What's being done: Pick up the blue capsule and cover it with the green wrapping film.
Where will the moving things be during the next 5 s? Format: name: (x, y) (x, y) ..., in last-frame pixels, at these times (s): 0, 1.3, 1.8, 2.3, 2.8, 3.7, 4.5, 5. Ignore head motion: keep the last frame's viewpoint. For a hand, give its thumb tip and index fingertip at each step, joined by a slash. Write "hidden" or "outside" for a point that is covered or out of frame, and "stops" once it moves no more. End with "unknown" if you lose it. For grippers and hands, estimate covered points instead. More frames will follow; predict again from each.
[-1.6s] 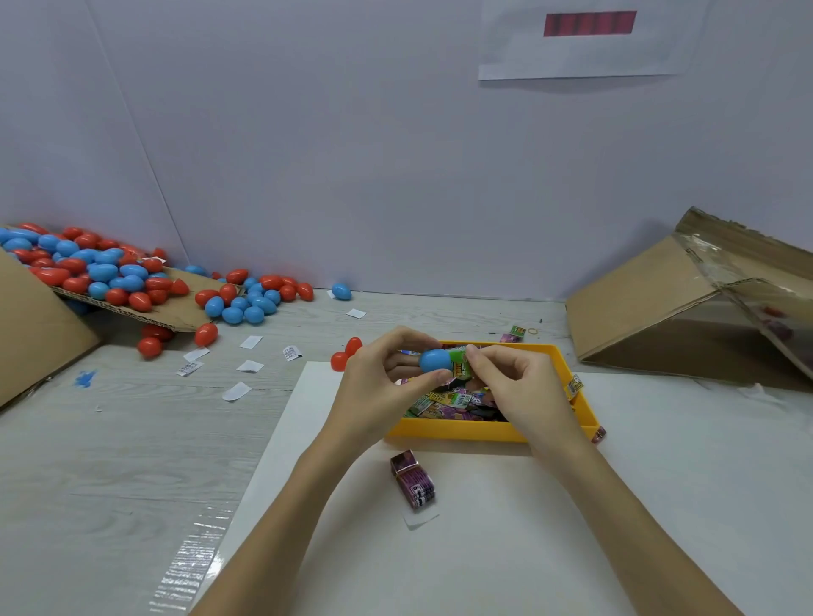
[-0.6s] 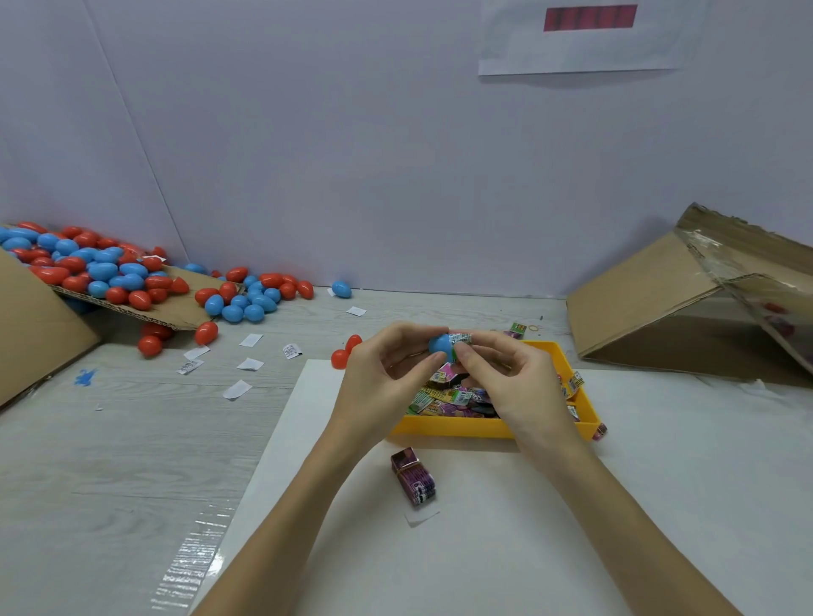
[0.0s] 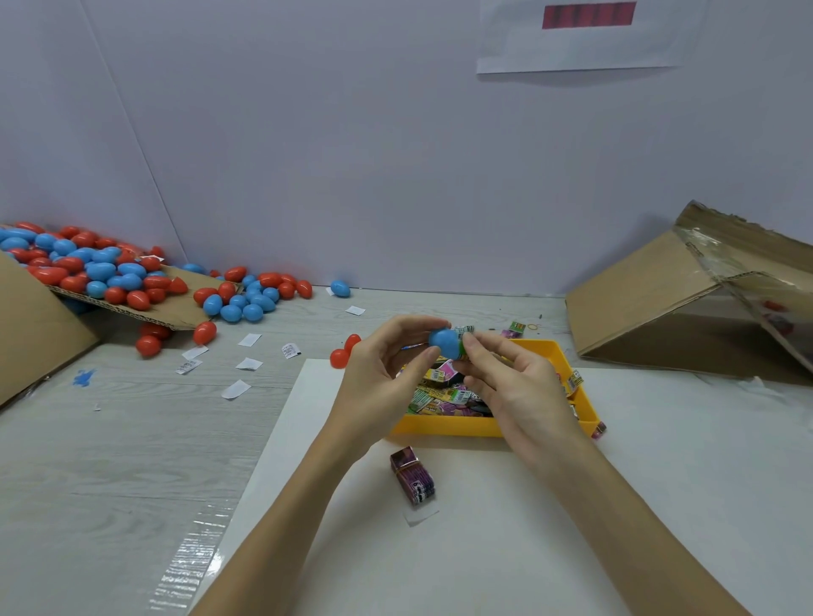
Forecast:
blue egg-shaped capsule: (447, 343) (446, 342) (443, 344) (450, 353) (455, 358) (443, 354) (723, 247) hidden
green wrapping film sleeve: (466, 338) (458, 352) (451, 362) (452, 355) (463, 359) (452, 353) (712, 238) hidden
left hand: (435, 351)/(441, 323) (454, 356)/(448, 316) (445, 350)/(446, 321) (443, 343)/(450, 328) (437, 372)/(452, 338) (455, 367)/(442, 335) (430, 349)/(430, 337) (372, 338)/(376, 336)
right hand: (470, 335)/(460, 331) (460, 337)/(441, 342) (451, 337)/(426, 345) (456, 332)/(434, 344) (441, 362)/(446, 343) (469, 351)/(455, 335) (688, 237)/(638, 229) (466, 364)/(451, 364)

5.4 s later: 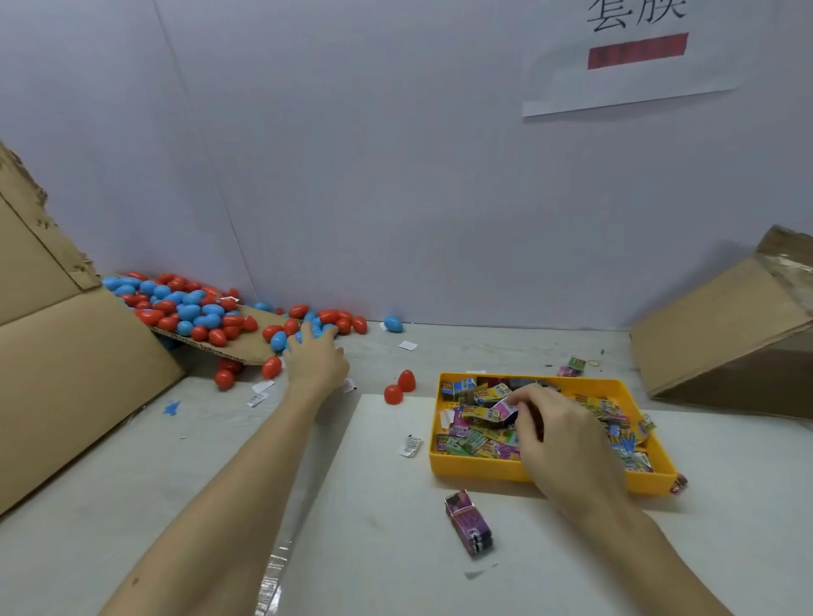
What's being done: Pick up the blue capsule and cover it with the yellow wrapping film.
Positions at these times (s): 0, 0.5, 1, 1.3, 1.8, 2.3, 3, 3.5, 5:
blue egg-shaped capsule: hidden (354, 355) (495, 405) (486, 404) (427, 379) (456, 396) (472, 405) (473, 397) (487, 388)
yellow wrapping film sleeve: hidden hidden hidden hidden hidden (529, 404) (504, 400) (507, 393) (504, 379)
left hand: (339, 347)/(332, 325) (353, 360)/(357, 346) (497, 421)/(504, 381) (493, 417)/(491, 383) (443, 371)/(446, 365) (475, 398)/(476, 386) (499, 405)/(496, 398) (487, 394)/(493, 380) (488, 391)/(490, 369)
right hand: (521, 405)/(509, 401) (520, 407)/(508, 403) (497, 398)/(493, 389) (507, 394)/(495, 396) (492, 414)/(494, 447) (515, 411)/(518, 388) (538, 374)/(518, 383) (516, 394)/(512, 397) (512, 386)/(514, 366)

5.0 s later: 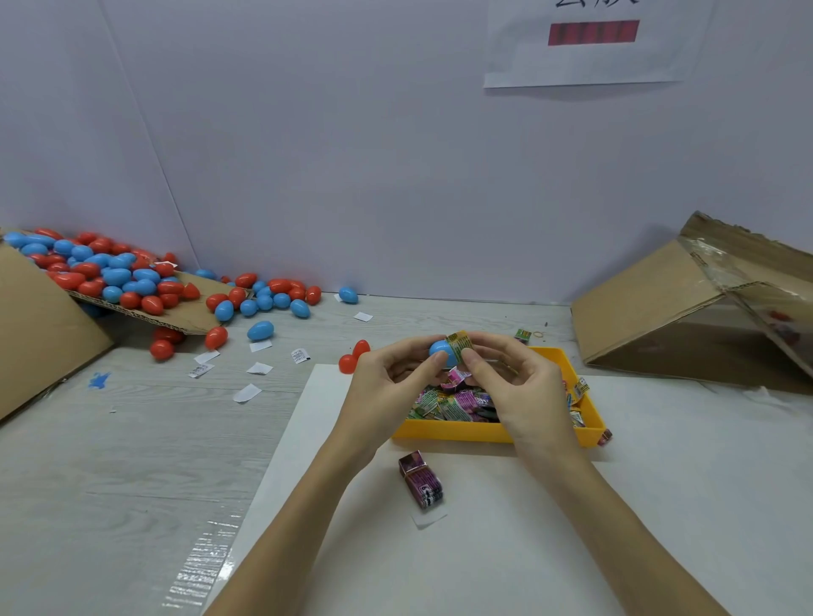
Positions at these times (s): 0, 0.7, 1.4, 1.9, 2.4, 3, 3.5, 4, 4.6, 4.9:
blue egg-shaped capsule: (442, 353) (443, 345) (449, 353) (453, 354) (454, 361) (457, 364) (465, 362) (458, 369) (459, 369) (442, 366)
yellow wrapping film sleeve: (459, 344) (464, 344) (459, 367) (463, 372) (459, 378) (458, 369) (466, 360) (466, 369) (467, 371) (449, 367)
left hand: (443, 356)/(445, 335) (454, 361)/(444, 329) (454, 364)/(453, 330) (454, 359)/(457, 337) (452, 362)/(463, 338) (452, 354)/(464, 340) (449, 352)/(462, 335) (447, 384)/(467, 350) (448, 386)/(459, 351) (451, 379)/(448, 345)
right hand: (466, 351)/(468, 331) (463, 354)/(460, 339) (460, 353)/(436, 353) (462, 346)/(437, 354) (460, 350)/(434, 355) (458, 347)/(434, 352) (476, 340)/(445, 349) (443, 367)/(446, 353) (444, 367)/(445, 347) (463, 366)/(454, 357)

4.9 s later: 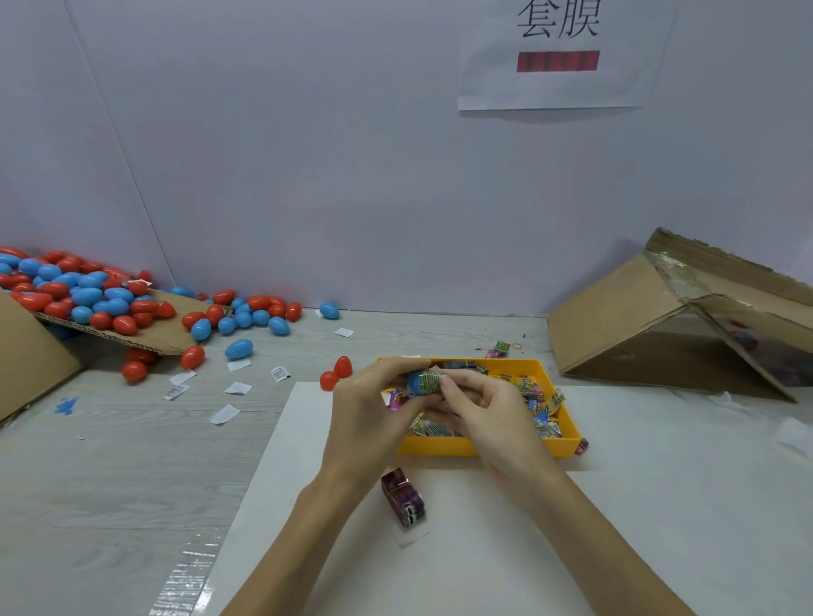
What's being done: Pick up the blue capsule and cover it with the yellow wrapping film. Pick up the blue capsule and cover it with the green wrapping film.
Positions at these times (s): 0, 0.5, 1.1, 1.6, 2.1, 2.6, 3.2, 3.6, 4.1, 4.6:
blue egg-shaped capsule: (422, 382) (684, 240) hidden hidden hidden hidden hidden hidden hidden hidden
yellow wrapping film sleeve: (429, 382) (693, 234) hidden hidden hidden hidden hidden hidden hidden hidden
blue egg-shaped capsule: (278, 326) (278, 326) (278, 326) (340, 349) (419, 377) (418, 372) (398, 362) (391, 374) (393, 385) (395, 385)
left hand: (431, 395)/(427, 361) (414, 373)/(409, 368) (315, 349)/(304, 342) (291, 337)/(297, 331) (420, 395)/(419, 353) (427, 386)/(431, 350) (394, 360)/(404, 337) (391, 365)/(401, 353) (398, 380)/(413, 369) (401, 385)/(417, 372)
right hand: (443, 381)/(434, 372) (647, 250)/(623, 240) (444, 376)/(438, 381) (445, 377)/(439, 383) (416, 388)/(419, 355) (444, 364)/(430, 375) (439, 387)/(433, 385) (428, 418)/(450, 421) (448, 404)/(454, 412) (437, 410)/(463, 403)

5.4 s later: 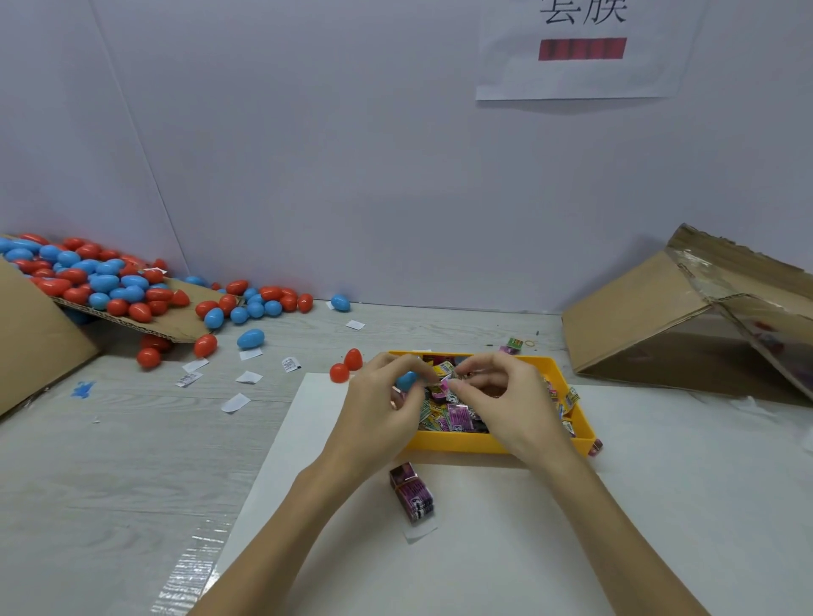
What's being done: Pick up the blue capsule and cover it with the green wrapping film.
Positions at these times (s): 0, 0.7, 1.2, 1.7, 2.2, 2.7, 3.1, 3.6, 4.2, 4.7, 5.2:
blue egg-shaped capsule: (406, 380) (399, 377) (427, 370) (425, 369) (423, 367) (424, 368) (422, 364) (421, 366) (424, 365) (431, 357) (433, 358)
green wrapping film sleeve: (447, 376) (435, 379) (454, 374) (446, 375) (443, 376) (444, 375) (451, 369) (438, 372) (439, 362) (448, 358) (443, 377)
left hand: (423, 380)/(440, 380) (425, 364)/(425, 374) (434, 381)/(425, 354) (432, 377)/(428, 351) (427, 374)/(424, 348) (428, 373)/(425, 351) (424, 366)/(423, 347) (428, 371)/(427, 349) (431, 371)/(430, 348) (436, 372)/(431, 334) (436, 372)/(433, 332)
right hand: (448, 380)/(458, 370) (446, 361)/(440, 368) (463, 361)/(453, 373) (455, 364)/(444, 381) (457, 364)/(445, 382) (453, 361)/(443, 375) (461, 364)/(453, 362) (449, 367)/(438, 364) (449, 367)/(445, 354) (449, 361)/(437, 356) (443, 360)/(417, 362)

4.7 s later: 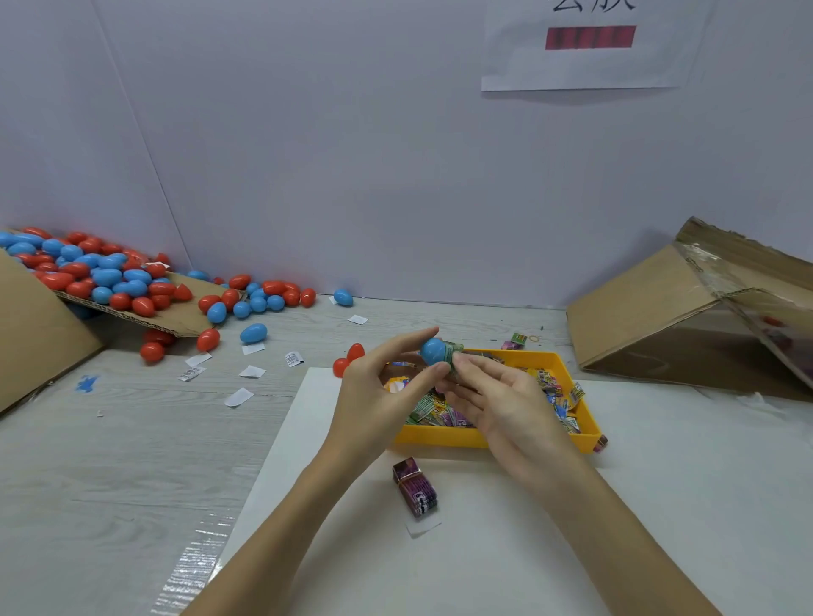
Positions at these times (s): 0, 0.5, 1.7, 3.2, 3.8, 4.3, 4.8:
blue egg-shaped capsule: (434, 352) (436, 353) (442, 371) (437, 368) (452, 365) outside hidden
green wrapping film sleeve: (452, 353) (447, 372) (449, 371) (445, 367) (462, 364) outside hidden
left hand: (440, 367)/(434, 329) (439, 367)/(437, 327) (435, 388)/(446, 351) (439, 379)/(444, 344) (450, 389)/(443, 329) (420, 367)/(422, 366) (280, 341)/(271, 321)
right hand: (453, 356)/(440, 351) (447, 355)/(421, 357) (430, 375)/(443, 355) (459, 365)/(451, 352) (459, 367)/(460, 359) (587, 295)/(564, 291) (449, 378)/(442, 370)

